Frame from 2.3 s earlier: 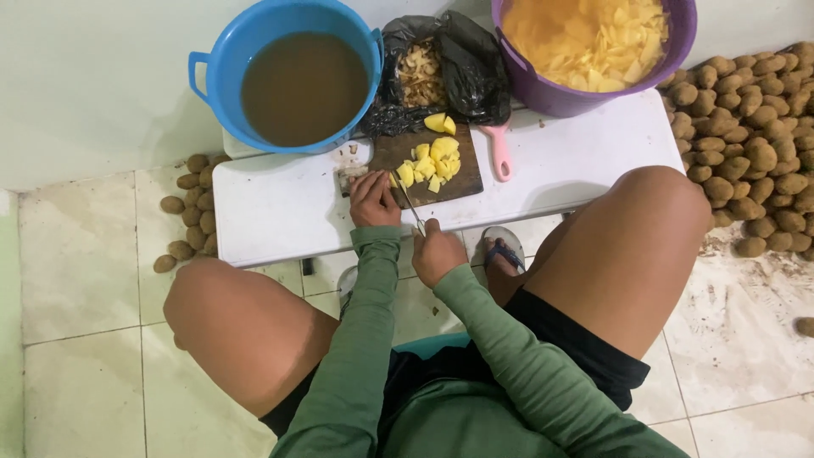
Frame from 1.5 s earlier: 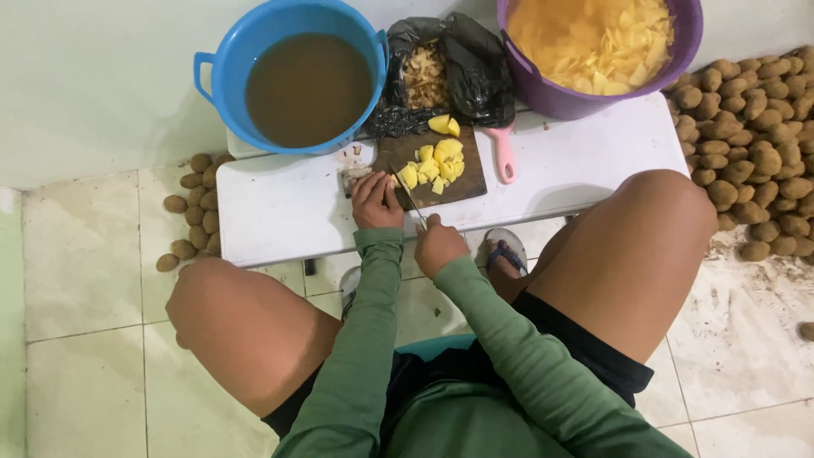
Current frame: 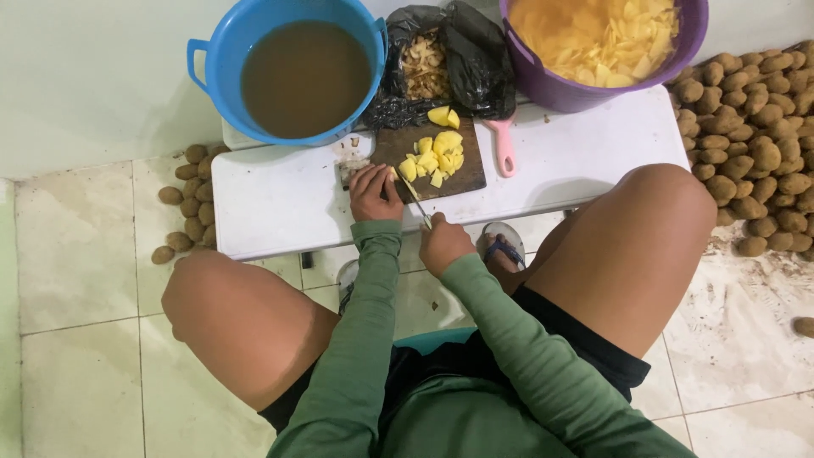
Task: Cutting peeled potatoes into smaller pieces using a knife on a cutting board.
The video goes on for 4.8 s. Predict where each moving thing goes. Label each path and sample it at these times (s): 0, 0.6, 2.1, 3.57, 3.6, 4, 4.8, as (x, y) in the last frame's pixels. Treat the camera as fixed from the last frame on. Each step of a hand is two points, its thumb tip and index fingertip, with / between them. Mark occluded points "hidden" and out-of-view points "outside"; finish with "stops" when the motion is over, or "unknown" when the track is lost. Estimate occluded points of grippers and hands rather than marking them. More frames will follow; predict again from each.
kitchen knife: (417, 204) (411, 201) (411, 198) (403, 192) (405, 192) (414, 198) (413, 199)
right hand: (423, 230)/(434, 231) (416, 228)/(427, 229) (415, 220)/(426, 229) (410, 220)/(421, 224) (409, 218)/(421, 222) (422, 228)/(431, 231) (420, 226)/(431, 229)

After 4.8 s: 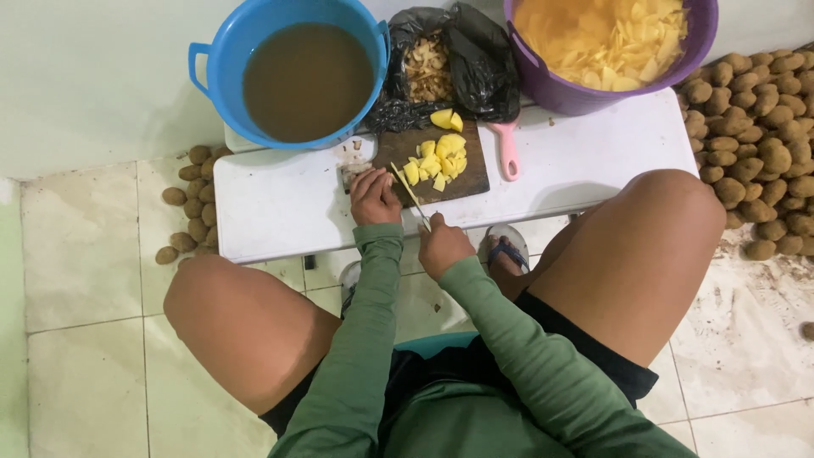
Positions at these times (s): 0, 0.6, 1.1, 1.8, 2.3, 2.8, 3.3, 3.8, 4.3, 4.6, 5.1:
kitchen knife: (416, 204) (411, 204) (420, 207) (404, 197) (417, 213) (439, 179) (480, 185) (469, 188) (424, 196) (397, 200) (431, 190)
left hand: (388, 177)/(386, 171) (384, 176)/(383, 168) (387, 176)/(387, 170) (385, 177)/(383, 171) (387, 180)/(386, 173) (456, 184)/(408, 141) (414, 164)/(399, 153) (419, 203)/(415, 199) (376, 180)/(376, 170) (381, 194)/(371, 179) (379, 196)/(373, 180)
right hand: (423, 231)/(433, 234) (417, 232)/(428, 236) (424, 235)/(436, 236) (411, 223)/(423, 227) (430, 242)/(441, 236) (447, 212)/(467, 208) (488, 216)/(503, 209) (480, 218)/(489, 216) (456, 234)/(460, 222) (421, 227)/(422, 224) (449, 208)/(450, 212)

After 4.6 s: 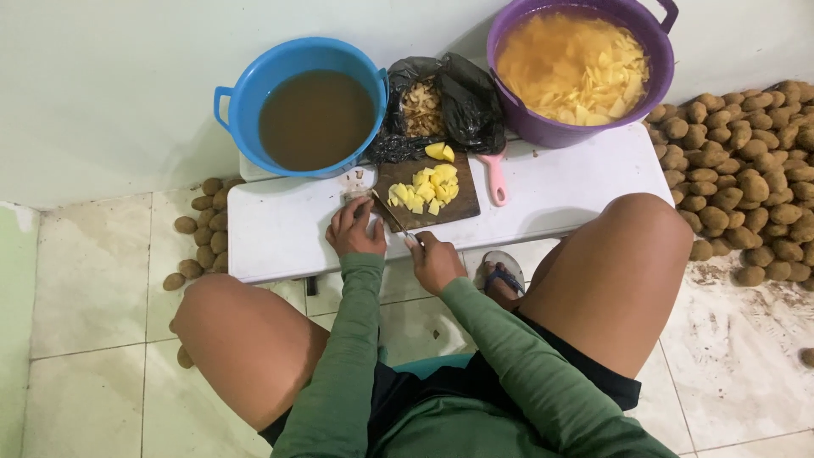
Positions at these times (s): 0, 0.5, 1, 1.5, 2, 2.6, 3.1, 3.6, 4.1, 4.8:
kitchen knife: (394, 220) (425, 212) (445, 209) (469, 217) (492, 195) (496, 185) (492, 188) (423, 207) (420, 219) (417, 214)
peeled potato wedge: (449, 154) (449, 154) (449, 154) (449, 154) (449, 154) (447, 152) (443, 143) (378, 199) (387, 203) (391, 201)
left hand: (380, 217)/(371, 202) (378, 218)/(372, 204) (409, 191)/(398, 183) (430, 174)/(420, 168) (436, 131)/(427, 138) (446, 142)/(441, 142) (451, 141)/(437, 140) (381, 209)/(380, 193) (394, 209)/(385, 199) (391, 204)/(393, 194)
right hand: (415, 245)/(417, 243) (441, 227)/(443, 233) (454, 241)/(465, 230) (480, 252)/(492, 238) (494, 231)/(507, 225) (501, 220)/(511, 215) (497, 223)/(507, 218) (439, 233)/(441, 233) (432, 246)/(433, 241) (427, 241)/(429, 236)

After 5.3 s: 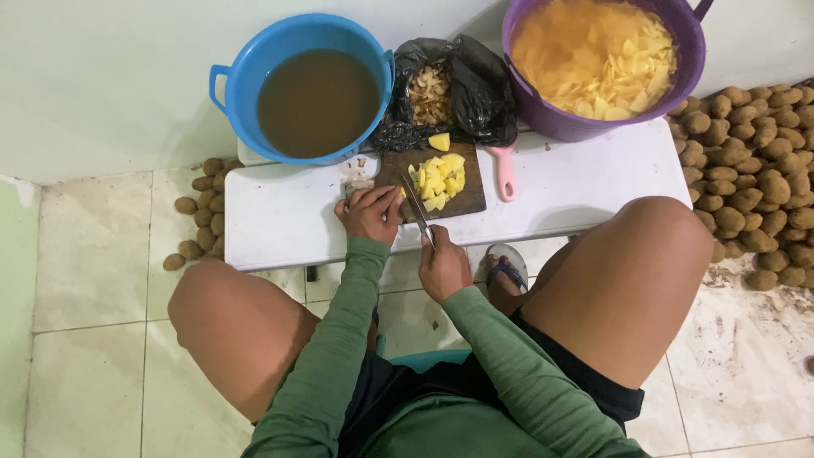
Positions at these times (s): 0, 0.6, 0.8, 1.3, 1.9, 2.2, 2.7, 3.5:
right hand: (428, 239)/(429, 233) (412, 231)/(420, 231) (416, 230)/(424, 233) (426, 238)/(432, 242) (417, 232)/(425, 231) (432, 244)/(439, 247) (424, 241)/(429, 251) (422, 241)/(430, 246)

